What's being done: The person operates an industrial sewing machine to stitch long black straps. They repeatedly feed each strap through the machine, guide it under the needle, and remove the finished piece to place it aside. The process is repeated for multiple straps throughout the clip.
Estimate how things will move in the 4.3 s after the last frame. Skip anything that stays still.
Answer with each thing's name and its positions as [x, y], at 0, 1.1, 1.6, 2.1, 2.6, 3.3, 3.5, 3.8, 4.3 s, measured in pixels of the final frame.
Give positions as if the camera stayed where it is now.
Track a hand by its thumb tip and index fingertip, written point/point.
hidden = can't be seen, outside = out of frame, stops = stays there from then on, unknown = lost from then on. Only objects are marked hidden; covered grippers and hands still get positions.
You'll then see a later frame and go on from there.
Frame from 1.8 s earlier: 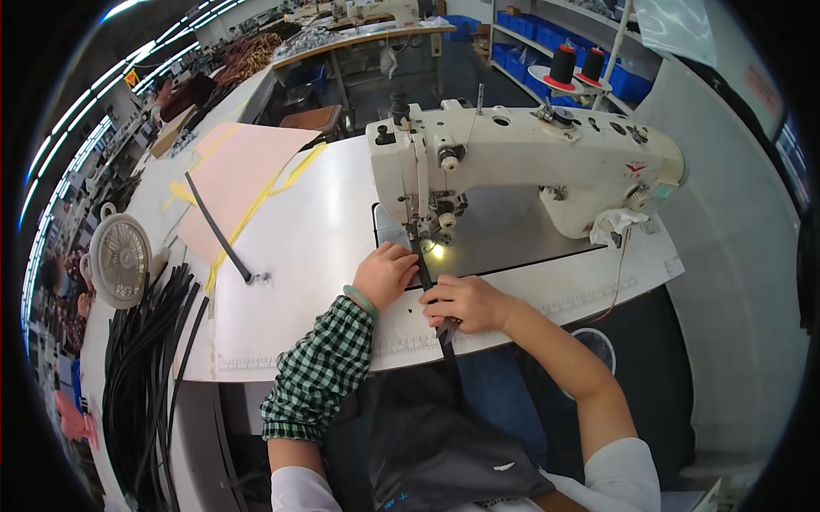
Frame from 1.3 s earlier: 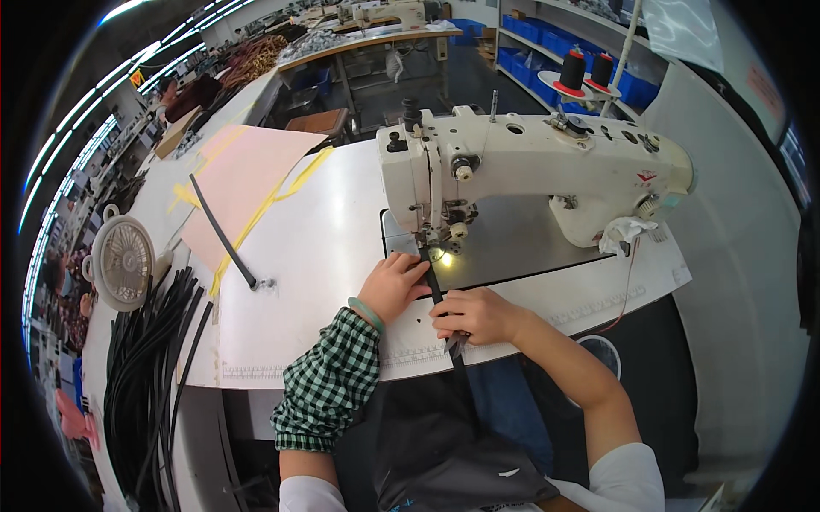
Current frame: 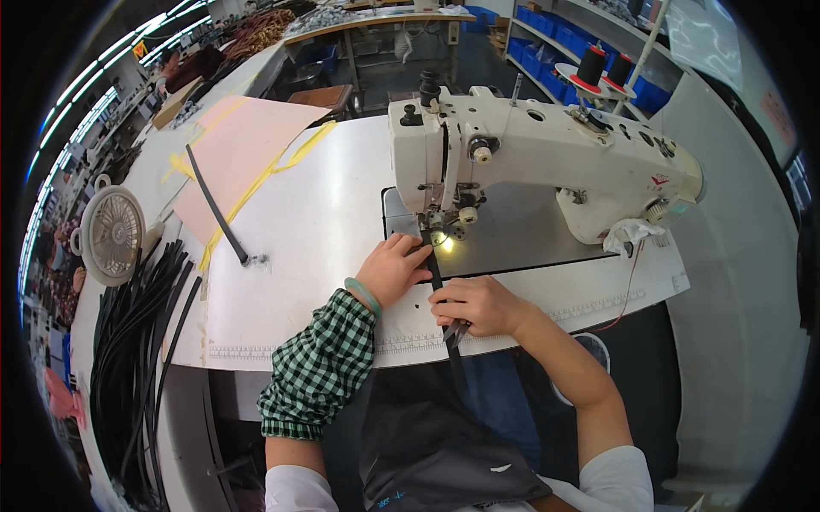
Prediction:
long black strap: [436, 275] [431, 258] [429, 249] [424, 230] [403, 201] [375, 163] [369, 155] [353, 164] [351, 160]
thread snips on a red cord: [455, 330] [456, 328] [453, 306] [484, 305] [529, 292] hidden hidden hidden hidden
left hand: [426, 276]/[429, 248] [428, 276]/[430, 249] [427, 275]/[428, 253] [417, 257]/[422, 250] [413, 219]/[418, 209] [411, 217]/[413, 213] [406, 228]/[400, 222] [413, 237]/[409, 231] [411, 235]/[409, 229]
right hand: [443, 322]/[448, 315] [447, 316]/[448, 310] [450, 294]/[448, 287] [482, 294]/[478, 287] [522, 274]/[520, 265] [700, 183]/[695, 187] [703, 188]/[698, 193] [703, 189]/[697, 193] [708, 179]/[703, 182]

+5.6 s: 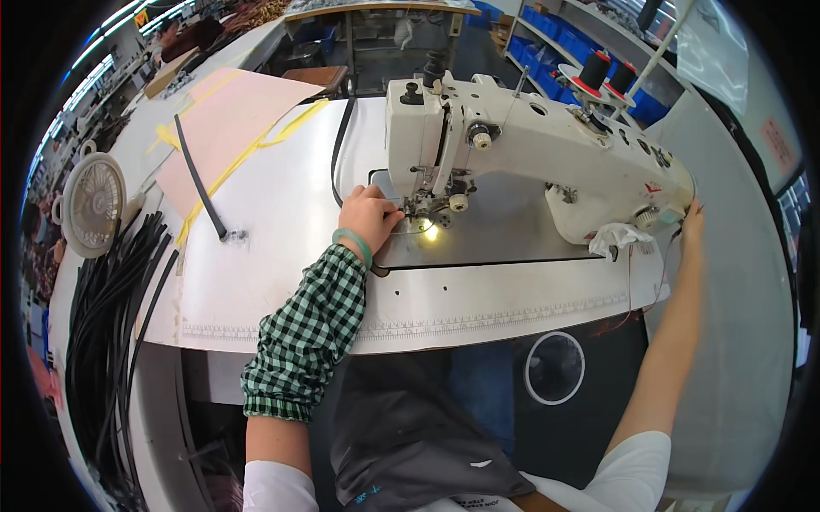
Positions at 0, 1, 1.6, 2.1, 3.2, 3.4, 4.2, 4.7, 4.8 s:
long black strap: [338, 143] [350, 168] [349, 310] [443, 374] [430, 328] [432, 323] [435, 311] [419, 260] [419, 260]
thread snips on a red cord: hidden hidden [482, 297] [443, 309] [448, 320] [448, 319] [449, 319] [441, 319] [440, 321]
left hand: [396, 215]/[393, 211] [420, 252]/[414, 245] [431, 332]/[428, 326] [437, 417]/[447, 398] [399, 283]/[414, 262] [411, 265]/[411, 246] [417, 264]/[417, 235] [408, 267]/[409, 238] [407, 267]/[410, 237]
right hand: [695, 197]/[685, 202] [669, 229]/[658, 223] [475, 289]/[467, 278] [432, 301]/[423, 293] [435, 312]/[430, 308] [437, 310]/[428, 305] [441, 308]/[430, 303] [431, 310]/[429, 306] [431, 312]/[429, 307]

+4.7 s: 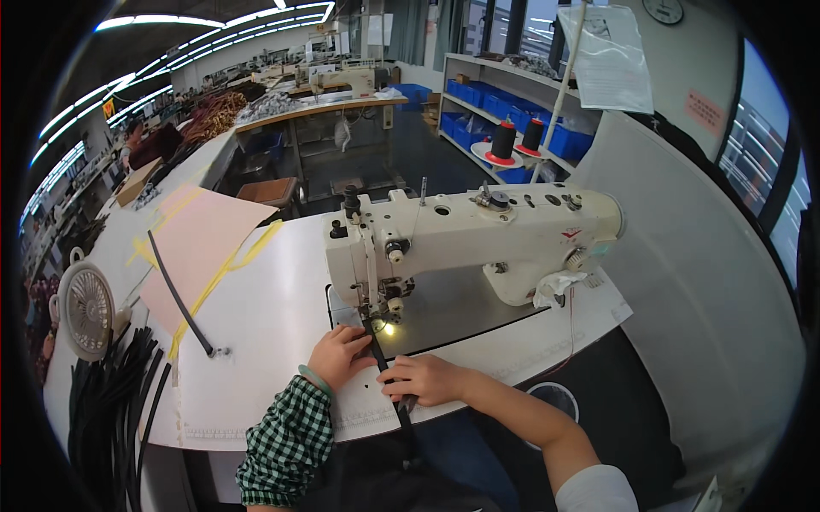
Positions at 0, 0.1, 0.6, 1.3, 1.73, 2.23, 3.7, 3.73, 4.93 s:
long black strap: [379, 356] [380, 356] [378, 356] [377, 353] [376, 347] [375, 345] [373, 318] [377, 316] [367, 317]
sewing machine handwheel: [616, 218] [616, 218] [616, 218] [616, 218] [616, 218] [616, 218] [630, 213] [634, 212] [622, 211]
left hand: [372, 364]/[368, 339] [371, 364]/[368, 338] [370, 364]/[366, 339] [370, 365]/[367, 338] [374, 363]/[370, 337] [370, 356]/[372, 341] [376, 339]/[377, 329] [372, 340]/[373, 330] [368, 337]/[371, 326]
right hand: [399, 396]/[395, 393] [399, 397]/[396, 393] [399, 398]/[394, 395] [398, 398]/[395, 393] [402, 397]/[393, 390] [406, 381]/[389, 375] [634, 219]/[631, 223] [629, 225]/[623, 227] [630, 218]/[625, 223]

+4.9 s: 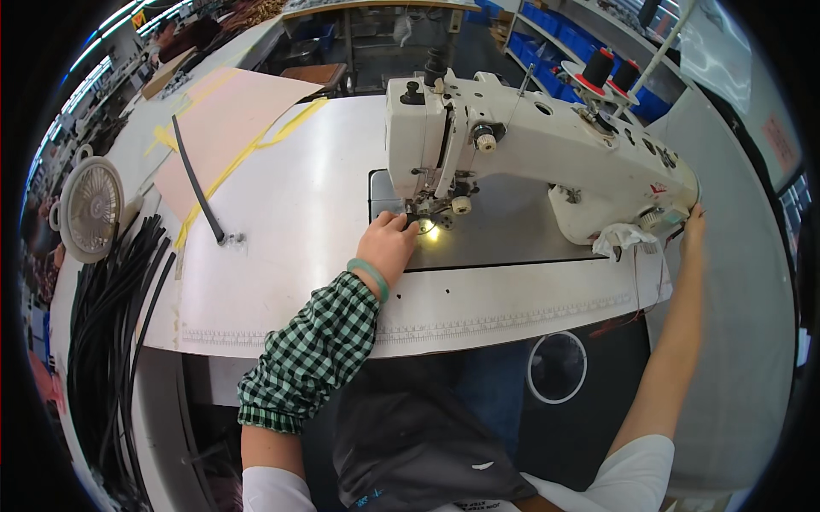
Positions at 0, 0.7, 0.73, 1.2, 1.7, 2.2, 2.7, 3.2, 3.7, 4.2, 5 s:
long black strap: [411, 215] [411, 215] [408, 215] [410, 213] [410, 214] [413, 214] [411, 214] [389, 192] [380, 147] [367, 162] [367, 162]
long black strap: [192, 180] [192, 180] [192, 180] [192, 180] [192, 180] [192, 180] [192, 180] [192, 180] [192, 180] [195, 193] [382, 324]
left hand: [408, 238]/[413, 226] [409, 236]/[413, 226] [408, 237]/[413, 226] [405, 236]/[411, 223] [408, 234]/[409, 226] [410, 235]/[408, 232] [406, 235]/[409, 226] [388, 221]/[388, 213] [353, 207]/[360, 185] [290, 269]/[289, 257] [324, 240]/[317, 208]
right hand: [695, 200]/[687, 202] [698, 197]/[689, 199] [695, 200]/[686, 201] [697, 190]/[691, 193] [698, 197]/[690, 199] [691, 207]/[681, 208] [689, 211]/[681, 210] [695, 189]/[692, 193] [694, 212]/[686, 210] [573, 273]/[549, 272] [417, 406]/[418, 410]

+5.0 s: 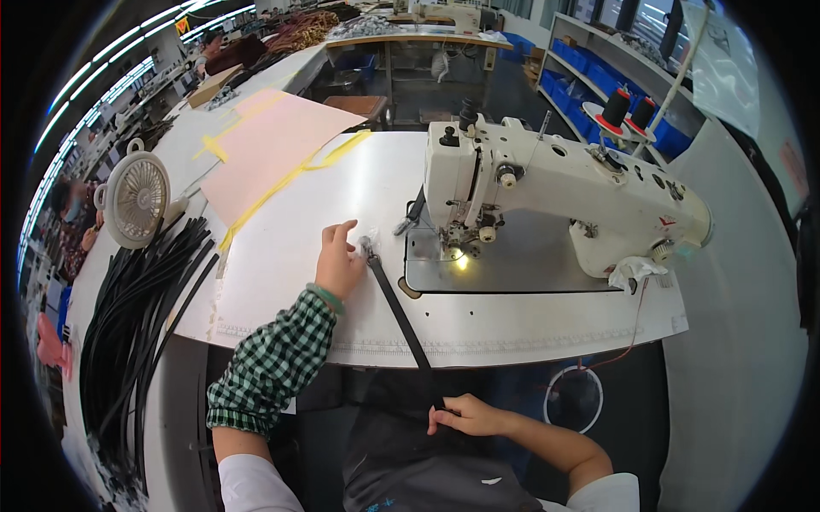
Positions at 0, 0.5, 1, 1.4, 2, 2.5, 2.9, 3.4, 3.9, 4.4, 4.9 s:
long black strap: [410, 335] [433, 325] [421, 323] [437, 321] stops
left hand: [362, 260]/[358, 230] [434, 281]/[439, 256] [427, 278]/[426, 261] [428, 268]/[442, 250] [433, 272]/[443, 253] [435, 272]/[443, 254] [427, 268]/[440, 251] [428, 271]/[437, 252] unknown
right hand: [433, 419]/[434, 425] [559, 343]/[558, 330] [706, 208]/[704, 214] [708, 196]/[709, 203] [707, 243]/[704, 241] [713, 236]/[709, 237] [713, 210]/[712, 217] [708, 247]/[702, 242] [712, 219]/[706, 227] [710, 218]/[707, 227] [709, 202]/[712, 201]

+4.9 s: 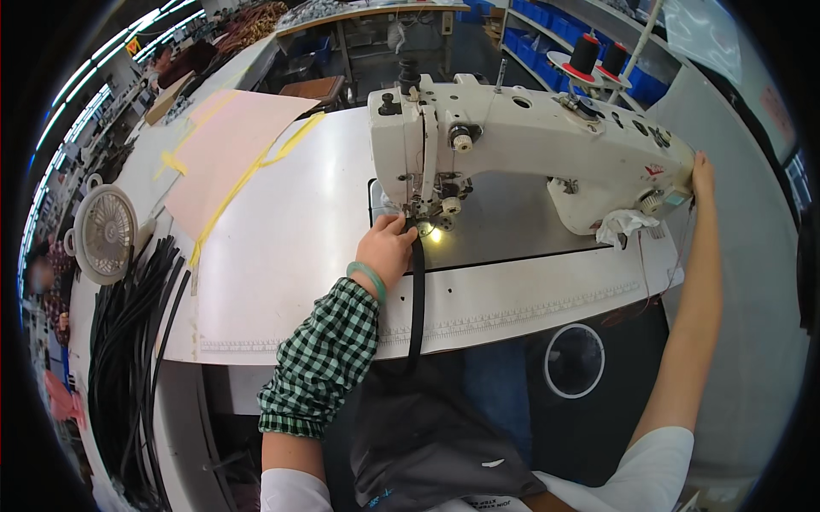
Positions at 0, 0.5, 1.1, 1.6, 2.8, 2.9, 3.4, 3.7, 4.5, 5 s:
long black strap: hidden hidden hidden hidden hidden hidden [413, 121] [393, 126] [353, 183] [353, 182]
thread snips on a red cord: hidden hidden hidden hidden [454, 321] [456, 321] hidden hidden [399, 224] [444, 312]
left hand: [395, 246]/[410, 231] [397, 244]/[410, 230] [405, 244]/[412, 231] [397, 249]/[407, 230] [400, 252]/[413, 238] [396, 251]/[413, 239] [412, 170]/[411, 146] [395, 155]/[384, 129] [373, 252]/[368, 230] [376, 249]/[368, 222]
right hand: [691, 147]/[693, 146] [695, 158]/[698, 167] [695, 185]/[689, 185] [699, 153]/[698, 163] [436, 321]/[432, 307] [441, 321]/[432, 308] [453, 279]/[450, 263] [470, 255]/[464, 258] [413, 238]/[410, 226] [430, 302]/[427, 296]

